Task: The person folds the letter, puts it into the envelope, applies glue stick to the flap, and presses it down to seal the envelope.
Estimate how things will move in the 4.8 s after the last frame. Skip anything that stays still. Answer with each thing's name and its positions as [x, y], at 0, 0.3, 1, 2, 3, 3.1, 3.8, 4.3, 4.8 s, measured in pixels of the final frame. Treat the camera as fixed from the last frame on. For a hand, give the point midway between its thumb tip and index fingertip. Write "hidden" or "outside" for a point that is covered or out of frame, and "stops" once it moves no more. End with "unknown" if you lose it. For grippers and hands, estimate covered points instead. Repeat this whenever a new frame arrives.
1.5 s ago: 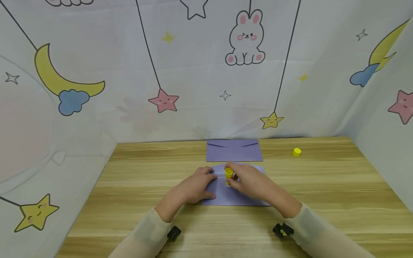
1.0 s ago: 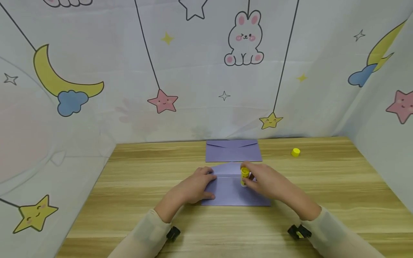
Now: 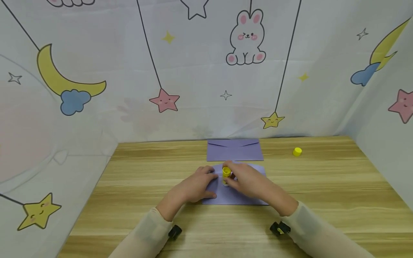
yellow glue stick: [226, 177] [239, 177] [236, 176] [240, 147] [224, 147] stops
left hand: [214, 184] [214, 184] [214, 185] [215, 175] [220, 144] stops
right hand: [219, 174] [232, 174] [229, 174] [242, 147] [228, 151] [229, 151] [227, 154] [228, 152] [227, 156]

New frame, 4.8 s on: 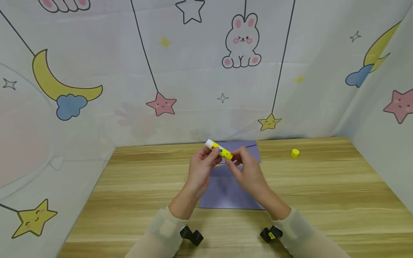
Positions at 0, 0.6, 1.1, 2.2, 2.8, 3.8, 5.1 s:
yellow glue stick: [220, 150] [221, 150] [219, 150] [219, 150] [220, 150] [204, 151] [209, 164]
yellow glue stick cap: [295, 153] [295, 153] [295, 153] [295, 153] [295, 153] hidden [286, 148]
left hand: [216, 147] [217, 148] [216, 147] [216, 147] [215, 147] [203, 148] [208, 164]
right hand: [224, 158] [226, 155] [225, 154] [225, 154] [224, 157] [275, 142] [278, 147]

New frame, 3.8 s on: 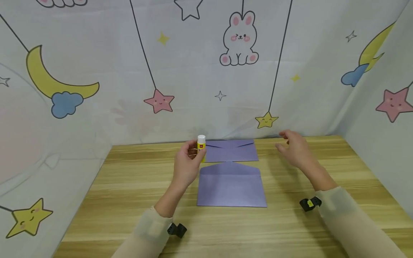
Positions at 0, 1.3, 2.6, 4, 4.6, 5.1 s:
yellow glue stick: [201, 148] [206, 161] [216, 159] stops
yellow glue stick cap: hidden [282, 146] [229, 154] [225, 156] stops
left hand: [200, 145] [205, 161] [214, 159] [214, 161] stops
right hand: [272, 140] [275, 146] [225, 154] [223, 157] [222, 156] [222, 160]

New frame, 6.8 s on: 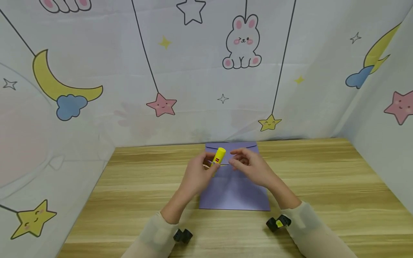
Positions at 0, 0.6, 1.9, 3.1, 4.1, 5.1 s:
yellow glue stick: [216, 162] [216, 162] [225, 166] [266, 158] [298, 157] [298, 159]
yellow glue stick cap: [221, 152] [207, 151] [213, 159] [253, 150] [287, 152] [288, 154]
left hand: [215, 160] [211, 157] [217, 162] [199, 160] [194, 163] [194, 164]
right hand: [225, 157] [221, 162] [219, 167] [258, 158] [290, 157] [292, 158]

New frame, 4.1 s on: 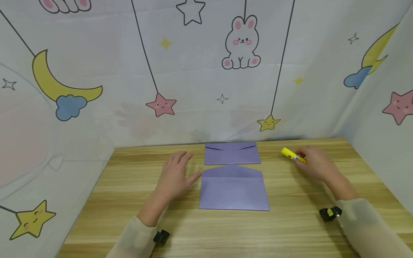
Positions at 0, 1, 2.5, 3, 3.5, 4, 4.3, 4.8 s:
left hand: [193, 163] [194, 164] [203, 164] [208, 169] [207, 168] [205, 172] [205, 176] [205, 180]
right hand: [289, 157] [291, 158] [253, 162] [243, 168] [243, 166] [243, 170] [243, 175] [243, 181]

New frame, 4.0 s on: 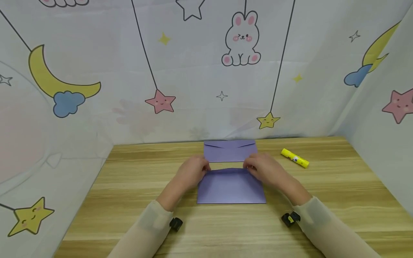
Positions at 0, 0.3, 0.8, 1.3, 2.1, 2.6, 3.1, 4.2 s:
left hand: [204, 170] [204, 174] [204, 178] [205, 180] [207, 183] [209, 188] [224, 190] [225, 191]
right hand: [242, 168] [242, 173] [242, 179] [240, 181] [219, 185] [235, 189] [237, 189] [233, 190]

